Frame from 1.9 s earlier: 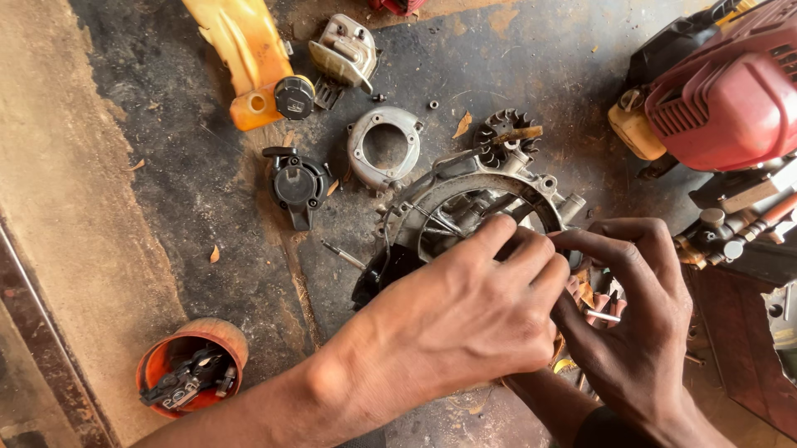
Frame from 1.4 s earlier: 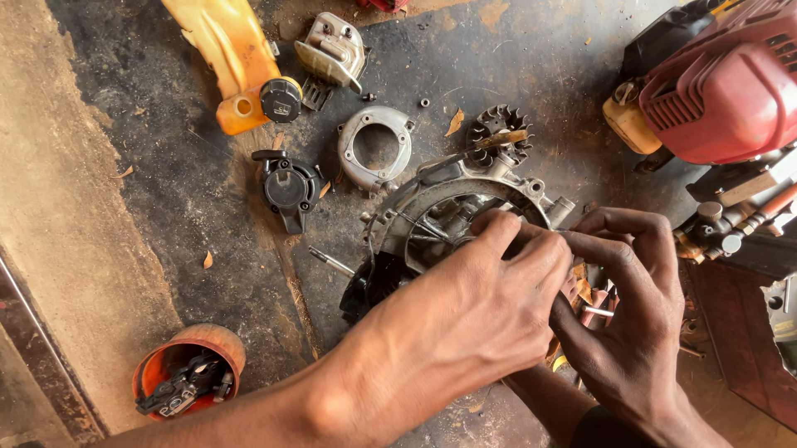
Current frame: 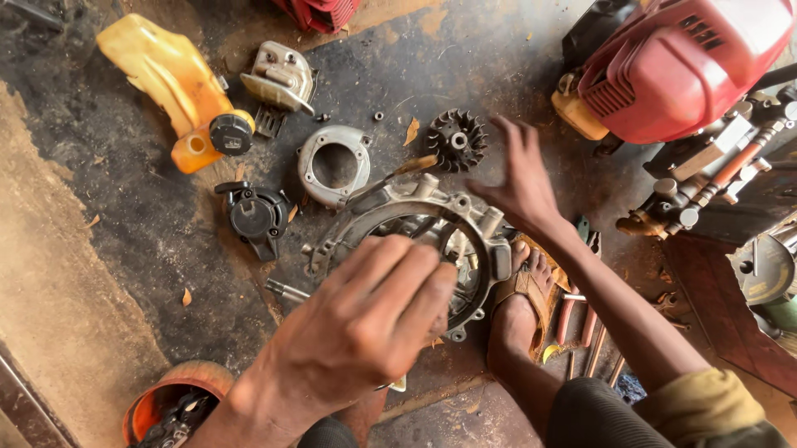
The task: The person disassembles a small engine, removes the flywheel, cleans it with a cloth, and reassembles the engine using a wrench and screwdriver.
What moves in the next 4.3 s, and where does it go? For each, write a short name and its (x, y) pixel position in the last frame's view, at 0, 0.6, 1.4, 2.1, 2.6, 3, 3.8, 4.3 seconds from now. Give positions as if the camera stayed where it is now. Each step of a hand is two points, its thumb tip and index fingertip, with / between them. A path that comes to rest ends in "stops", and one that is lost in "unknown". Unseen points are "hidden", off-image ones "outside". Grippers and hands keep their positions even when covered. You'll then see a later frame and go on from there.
finned metal flywheel: (458, 141) (571, 194) (594, 334) (571, 360) (618, 373) (611, 408) (548, 339) (533, 314)
blue cloth: (629, 387) hidden hidden hidden hidden (648, 396) (710, 367) (606, 327)
small engine block: (408, 268) (428, 264) (430, 259) (430, 289) stops
left hand: (443, 296)/(446, 265) (432, 278)/(421, 259) (430, 288)/(415, 275) (589, 345)/(630, 253) (628, 437)/(622, 298) outside/(636, 344) (544, 302)/(567, 303) (525, 279)/(544, 284)
right hand: (466, 185)/(494, 115) (630, 170)/(560, 161) (690, 276)/(578, 288) (627, 288)/(563, 277) (612, 364)/(637, 339) (530, 399)/(536, 363) (511, 346)/(496, 313) (545, 373)/(512, 351)

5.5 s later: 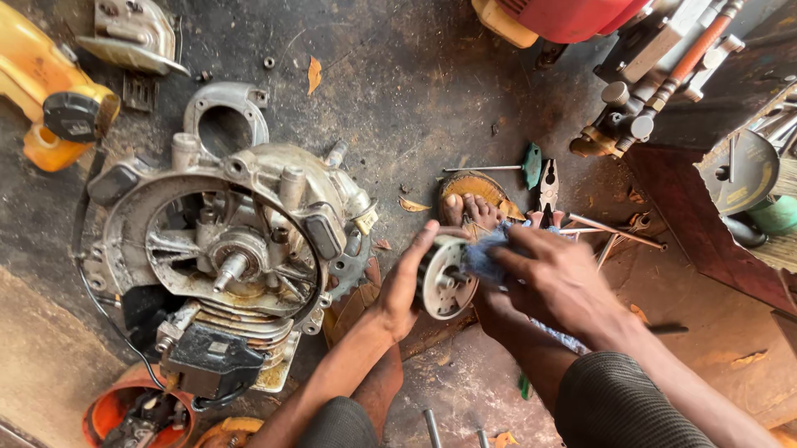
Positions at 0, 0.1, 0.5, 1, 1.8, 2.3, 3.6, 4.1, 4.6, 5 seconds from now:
finned metal flywheel: (446, 277) (442, 277) (438, 278) (434, 252) (459, 241) (459, 292) (443, 282) (434, 273) (435, 272) (434, 266)
blue cloth: (492, 258) (508, 251) (507, 252) (510, 246) (518, 252) (559, 253) (516, 262) (546, 254) (524, 253) (502, 253)
left hand: (426, 225)/(463, 234) (420, 227)/(457, 236) (418, 234)/(451, 237) (409, 216)/(435, 210) (428, 236)/(430, 212) (418, 294)/(457, 230) (418, 254)/(467, 254) (399, 237)/(457, 242) (401, 237)/(439, 239) (401, 231)/(443, 230)
right hand: (494, 290)/(487, 247) (520, 274)/(508, 234) (499, 288)/(490, 250) (479, 287)/(468, 260) (490, 258)/(491, 234) (573, 219)/(563, 200) (514, 294)/(506, 281) (576, 259)/(579, 231) (543, 241)/(537, 219) (495, 275)/(491, 251)

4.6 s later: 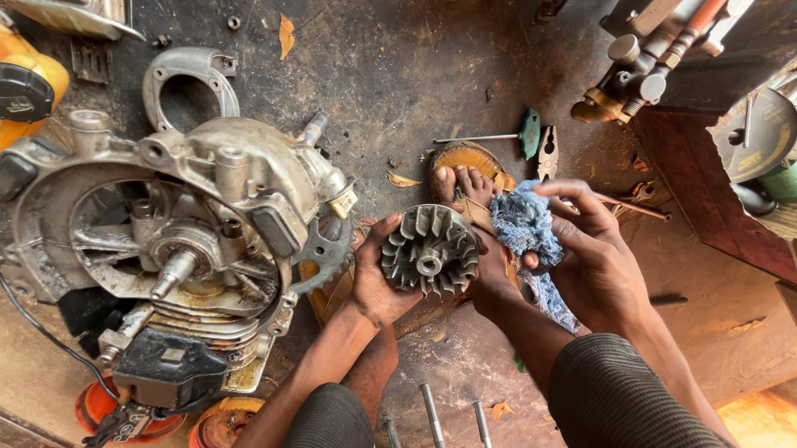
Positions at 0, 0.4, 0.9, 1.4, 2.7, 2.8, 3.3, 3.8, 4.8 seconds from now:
finned metal flywheel: (430, 251) (427, 245) (430, 231) (437, 235) (426, 235) (432, 242) (443, 242) (428, 241) (417, 241)
blue cloth: (526, 230) (495, 232) (497, 237) (476, 241) (493, 229) (494, 229) (509, 227) (498, 225) (509, 236)
left hand: (392, 214)/(434, 215) (392, 208)/(439, 205) (398, 199)/(439, 178) (403, 204)/(447, 189) (396, 207)/(436, 199) (401, 211)/(446, 202) (408, 204)/(456, 200) (403, 210)/(443, 195) (400, 214)/(428, 194)
right hand: (547, 217)/(541, 193) (494, 254)/(489, 228) (503, 239)/(503, 208) (492, 262)/(483, 230) (466, 297)/(441, 264) (478, 289)/(449, 270) (551, 214)/(551, 189) (477, 269)/(471, 238) (559, 213)/(567, 173)

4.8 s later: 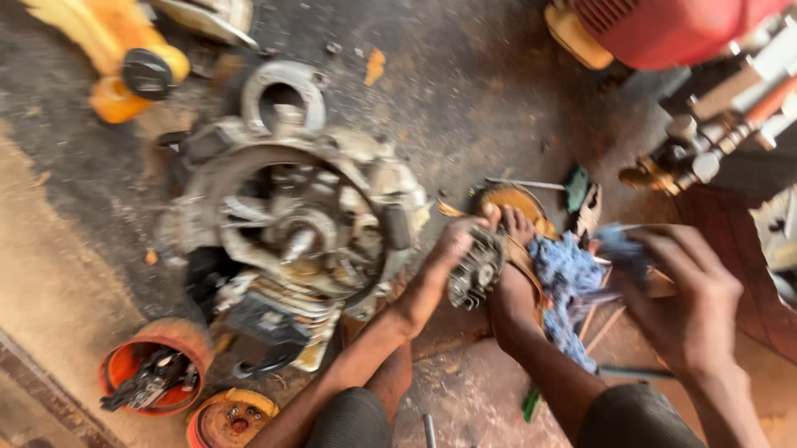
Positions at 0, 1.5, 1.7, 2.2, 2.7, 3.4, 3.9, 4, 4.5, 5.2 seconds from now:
finned metal flywheel: (476, 265) (510, 146) (501, 142) stops
blue cloth: (575, 276) (446, 285) stops
small engine block: (293, 243) (279, 188) (281, 188) (281, 190) (304, 189) (299, 196) (299, 204) stops
left hand: (464, 237)/(486, 224) (278, 243)/(267, 258) (296, 267)/(278, 279) (276, 267)/(289, 214) (293, 252)/(309, 218) (304, 230)/(326, 241) (126, 214)/(117, 189) (100, 198)/(101, 178) (55, 190)/(33, 160) (244, 202)/(223, 235)
right hand: (613, 265)/(627, 230) (524, 191)/(570, 140) (522, 183)/(572, 135) (519, 183)/(564, 142) (519, 182)/(562, 141) (518, 183)/(561, 140) (524, 183)/(562, 142) (526, 182)/(563, 143) (535, 186)/(584, 153) (512, 189)/(560, 157)

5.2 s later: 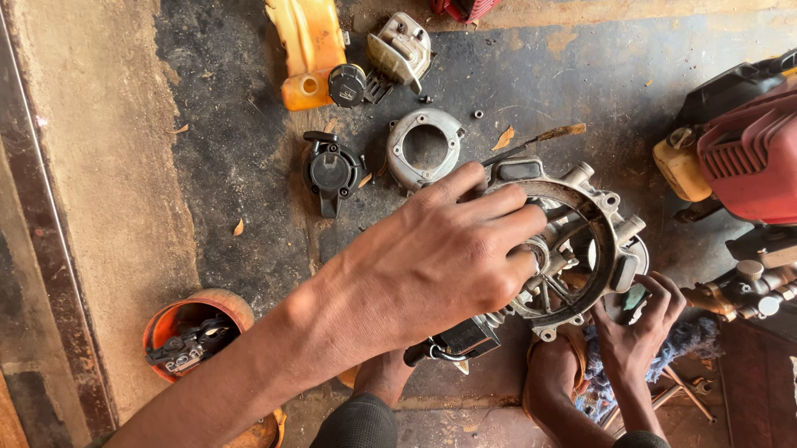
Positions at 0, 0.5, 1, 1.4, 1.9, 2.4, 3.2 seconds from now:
left hand: (501, 246)/(471, 265) (502, 267)/(493, 274) (510, 277)/(507, 275) (510, 287)/(511, 276) (512, 294)/(514, 283) (522, 267)/(520, 286) (506, 288)/(471, 288)
right hand: (590, 292)/(641, 281) (592, 297)/(637, 279) (588, 299)/(633, 283) (583, 297)/(631, 281) (579, 296)/(623, 285) (583, 297)/(621, 284) (583, 299)/(617, 290)

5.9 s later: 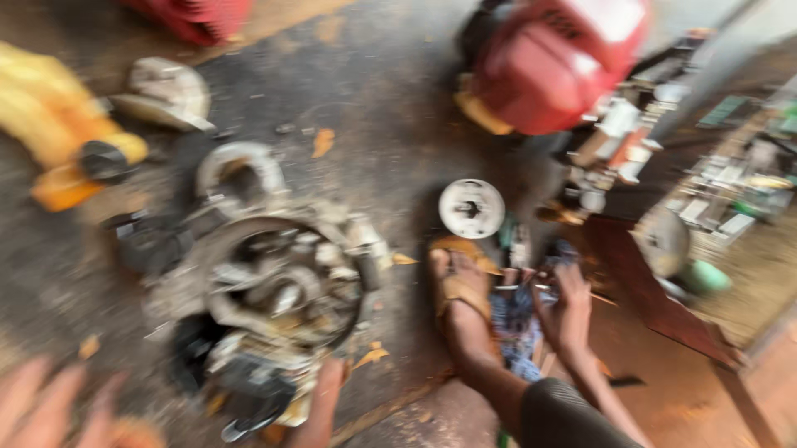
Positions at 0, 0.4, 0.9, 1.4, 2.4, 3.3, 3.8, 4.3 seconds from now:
small engine block: (276, 299) (276, 299) (293, 287) (300, 282) (328, 273) (309, 276) (321, 278) (328, 272)
green-handled T-wrench: (506, 231) hidden hidden hidden (540, 261) (400, 349) (447, 373) (420, 323)
left hand: (102, 402)/(82, 367) (89, 366)/(55, 340) (348, 345)/(198, 214) (351, 326)/(208, 210) (377, 367)/(281, 214) (373, 357)/(235, 214) (382, 353)/(249, 217) (393, 346)/(263, 231)
right hand: (533, 284)/(544, 279) (494, 243)/(514, 208) (501, 233)/(515, 204) (522, 234)/(518, 225) (509, 228)/(506, 211) (410, 343)/(375, 300) (399, 392)/(410, 304) (401, 354)/(391, 319)

